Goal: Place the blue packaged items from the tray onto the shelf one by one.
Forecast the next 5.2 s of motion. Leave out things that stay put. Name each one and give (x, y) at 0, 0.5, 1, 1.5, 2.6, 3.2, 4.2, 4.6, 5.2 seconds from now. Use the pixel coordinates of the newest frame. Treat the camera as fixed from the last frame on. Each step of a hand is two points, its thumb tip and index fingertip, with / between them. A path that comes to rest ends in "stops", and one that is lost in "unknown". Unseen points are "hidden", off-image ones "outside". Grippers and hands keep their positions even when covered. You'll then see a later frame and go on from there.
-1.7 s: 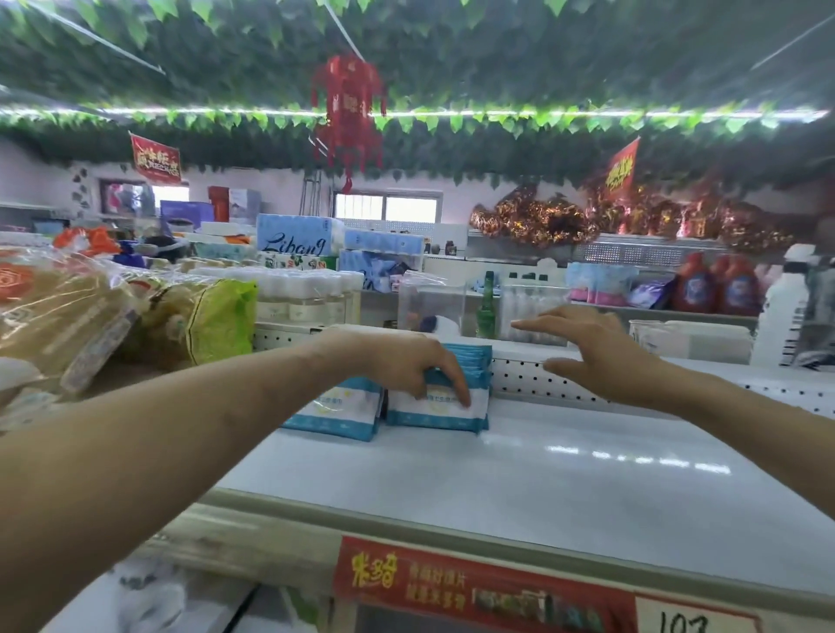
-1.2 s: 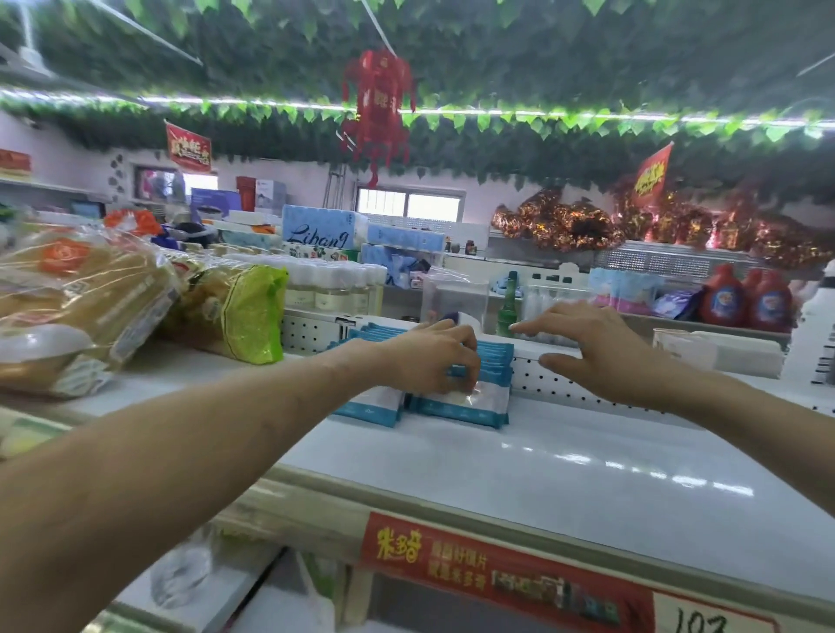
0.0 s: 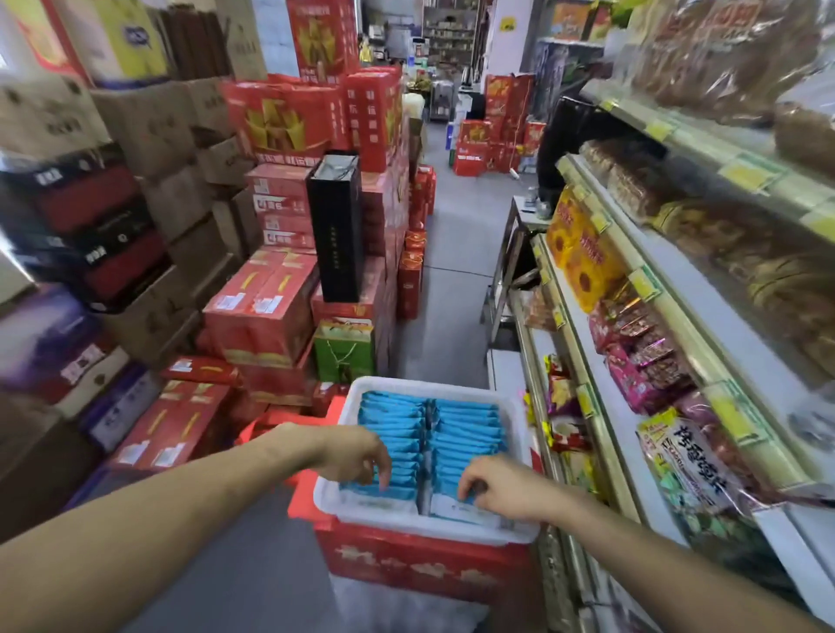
blue and white wipes packet: (465, 506) (461, 505) (461, 506) (601, 391) hidden hidden hidden hidden hidden
blue and white wipes packet: (380, 497) (387, 498) (387, 496) (506, 347) hidden outside hidden hidden hidden
left hand: (360, 474)/(375, 486) (362, 493)/(379, 509) (364, 490)/(393, 508) (507, 328)/(532, 346) unknown
right hand: (486, 497)/(465, 499) (488, 510)/(466, 509) (488, 509)/(463, 516) (644, 395)/(612, 390) unknown

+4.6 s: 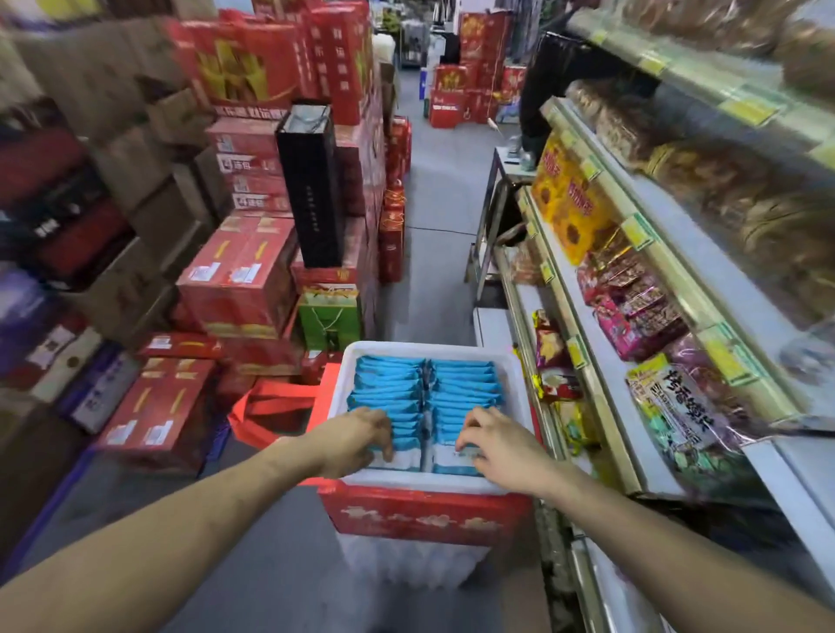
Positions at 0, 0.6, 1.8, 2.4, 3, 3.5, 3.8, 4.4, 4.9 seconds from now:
left hand: (363, 456)/(384, 459) (381, 452)/(404, 463) unknown
right hand: (472, 454)/(457, 447) (475, 458)/(450, 466) unknown

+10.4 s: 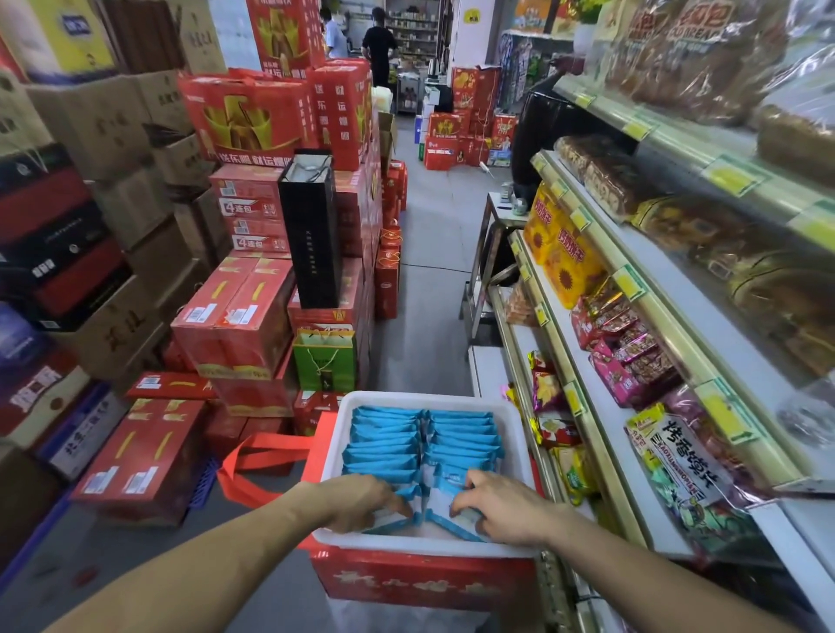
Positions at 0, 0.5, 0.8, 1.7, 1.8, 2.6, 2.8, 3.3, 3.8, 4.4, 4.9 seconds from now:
blue and white wipes packet: (458, 512) (503, 429) outside hidden hidden hidden hidden hidden hidden hidden hidden
blue and white wipes packet: (386, 513) (417, 407) (640, 258) hidden hidden hidden hidden hidden hidden hidden hidden
blue and white wipes packet: hidden (467, 500) (467, 500) (467, 500) (467, 500) (467, 500) (467, 500) (467, 500) (467, 500) (467, 500) (460, 520)
left hand: (370, 513)/(412, 513) (415, 393)/(468, 395) (620, 251)/(711, 263) unknown
right hand: (478, 518)/(451, 506) (532, 432)/(490, 407) outside/(774, 270) unknown

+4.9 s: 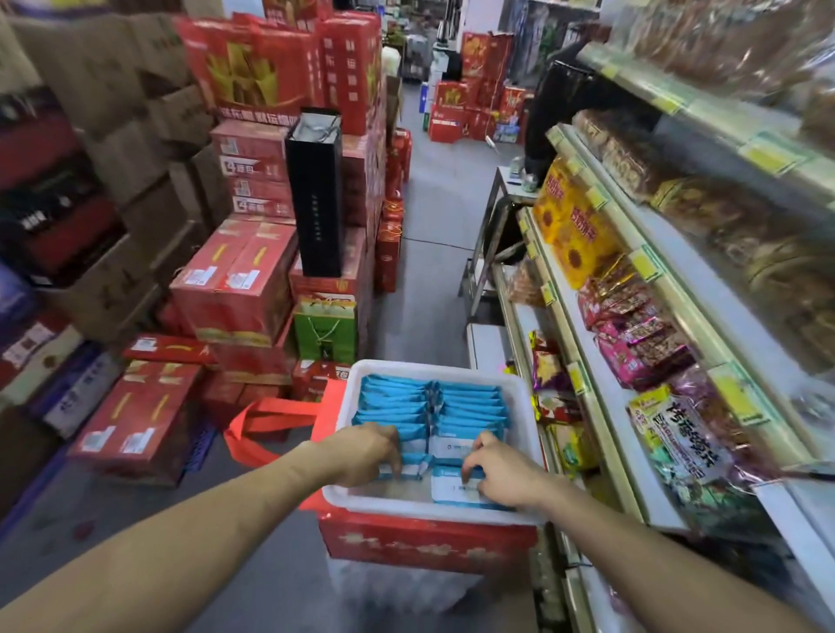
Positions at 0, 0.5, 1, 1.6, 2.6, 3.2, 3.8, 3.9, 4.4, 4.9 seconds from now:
blue and white wipes packet: (467, 488) (463, 488) (512, 445) outside hidden hidden hidden hidden hidden hidden
blue and white wipes packet: (394, 466) (395, 474) (420, 395) outside hidden hidden hidden hidden hidden hidden
left hand: (373, 470)/(395, 476) (370, 467)/(400, 483) (414, 374)/(455, 391) outside unknown
right hand: (483, 483)/(465, 481) (477, 497)/(462, 490) (538, 424)/(495, 420) outside unknown

